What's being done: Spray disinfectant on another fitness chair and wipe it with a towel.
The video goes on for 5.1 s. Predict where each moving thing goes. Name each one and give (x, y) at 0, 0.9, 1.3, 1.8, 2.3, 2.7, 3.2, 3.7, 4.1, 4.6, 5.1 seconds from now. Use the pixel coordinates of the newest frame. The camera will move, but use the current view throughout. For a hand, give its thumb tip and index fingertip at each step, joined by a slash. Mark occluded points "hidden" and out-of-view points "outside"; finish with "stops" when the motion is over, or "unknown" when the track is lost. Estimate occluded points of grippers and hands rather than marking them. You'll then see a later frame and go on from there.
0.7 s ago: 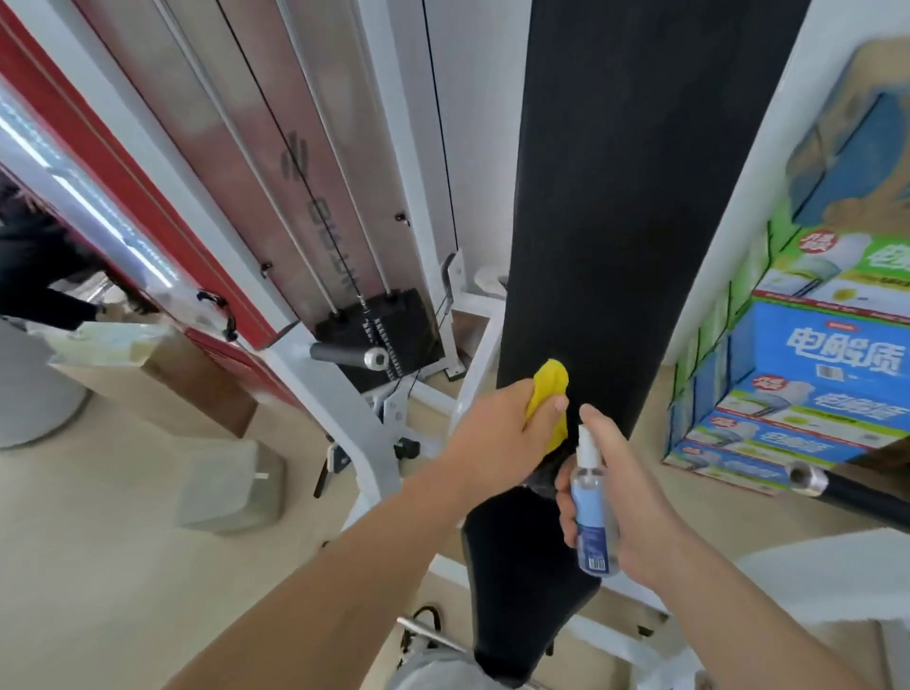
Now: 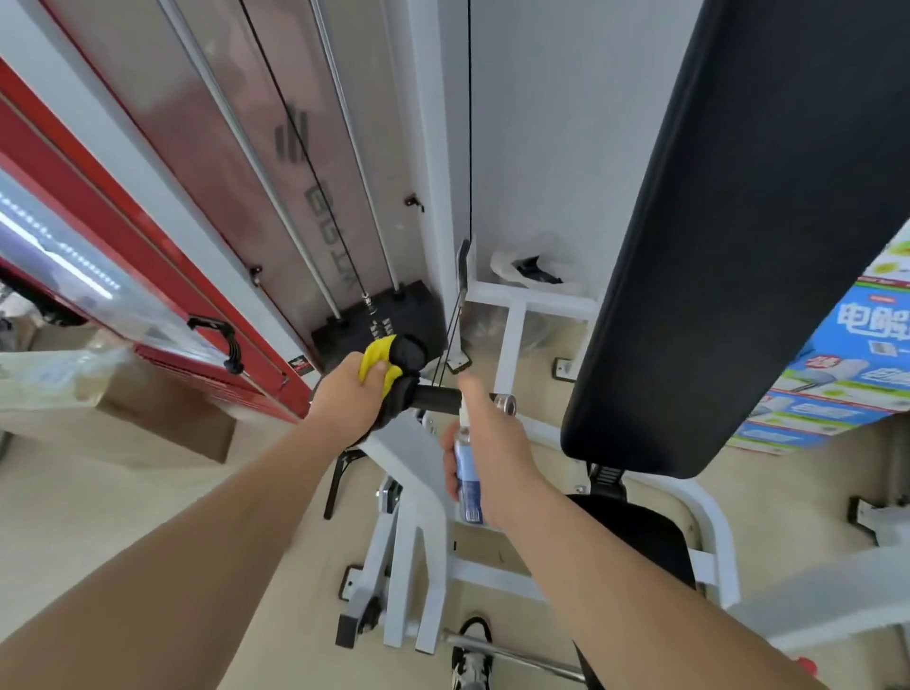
yellow and black towel: (387, 367) (413, 372) (437, 402) (494, 393) (477, 408) (505, 424) (499, 425) (451, 396) (442, 406) (460, 394) outside
small clear spray bottle with blue label: (469, 467) (483, 489) (520, 502) (534, 515) (553, 522) (556, 525) (557, 513) (538, 493) (552, 503) (599, 529) outside
left hand: (384, 362)/(370, 382) (427, 376)/(424, 390) (453, 368)/(435, 403) (444, 436)/(472, 383) (550, 444)/(554, 422) (503, 441)/(490, 423) (498, 428)/(492, 392) (452, 459)/(457, 395) (429, 415)/(442, 387) (430, 413)/(434, 396) (841, 677)/(859, 673)
right hand: (453, 383)/(448, 443) (502, 394)/(472, 463) (541, 407)/(512, 478) (549, 420)/(522, 489) (569, 423)/(535, 486) (567, 427)/(539, 500) (562, 416)/(538, 489) (545, 404)/(520, 469) (553, 410)/(533, 479) (598, 434)/(580, 508) outside

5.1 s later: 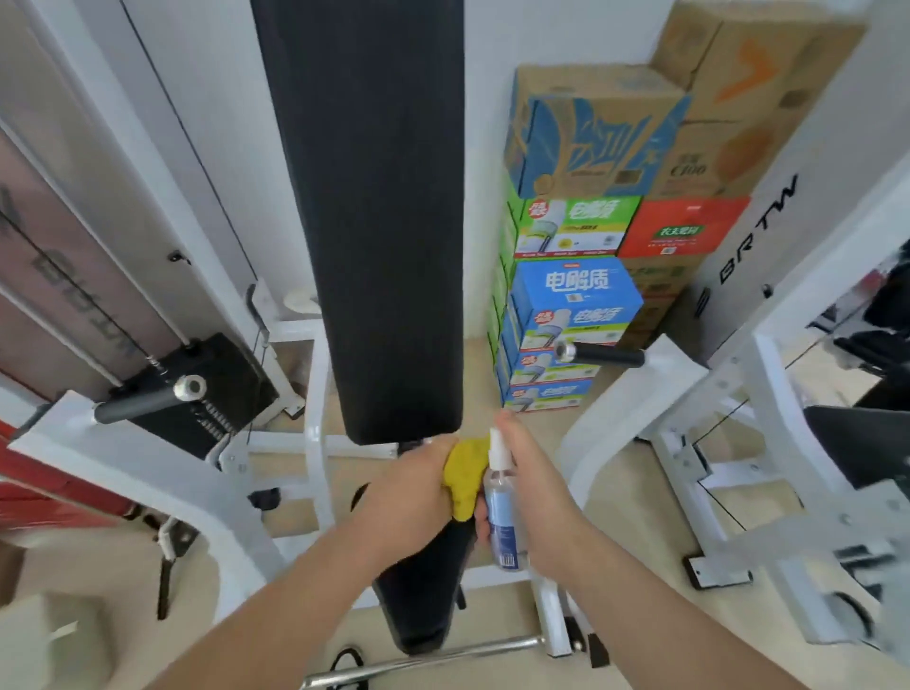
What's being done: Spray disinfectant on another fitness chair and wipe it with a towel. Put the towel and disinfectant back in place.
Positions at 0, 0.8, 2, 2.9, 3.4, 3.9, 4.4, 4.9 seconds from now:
yellow and black towel: (464, 475) outside outside outside outside outside hidden hidden
small clear spray bottle with blue label: (503, 505) outside outside outside outside outside outside outside
left hand: (446, 489)/(460, 484) outside outside outside outside outside outside outside
right hand: (490, 415)/(479, 494) outside outside outside outside outside outside outside

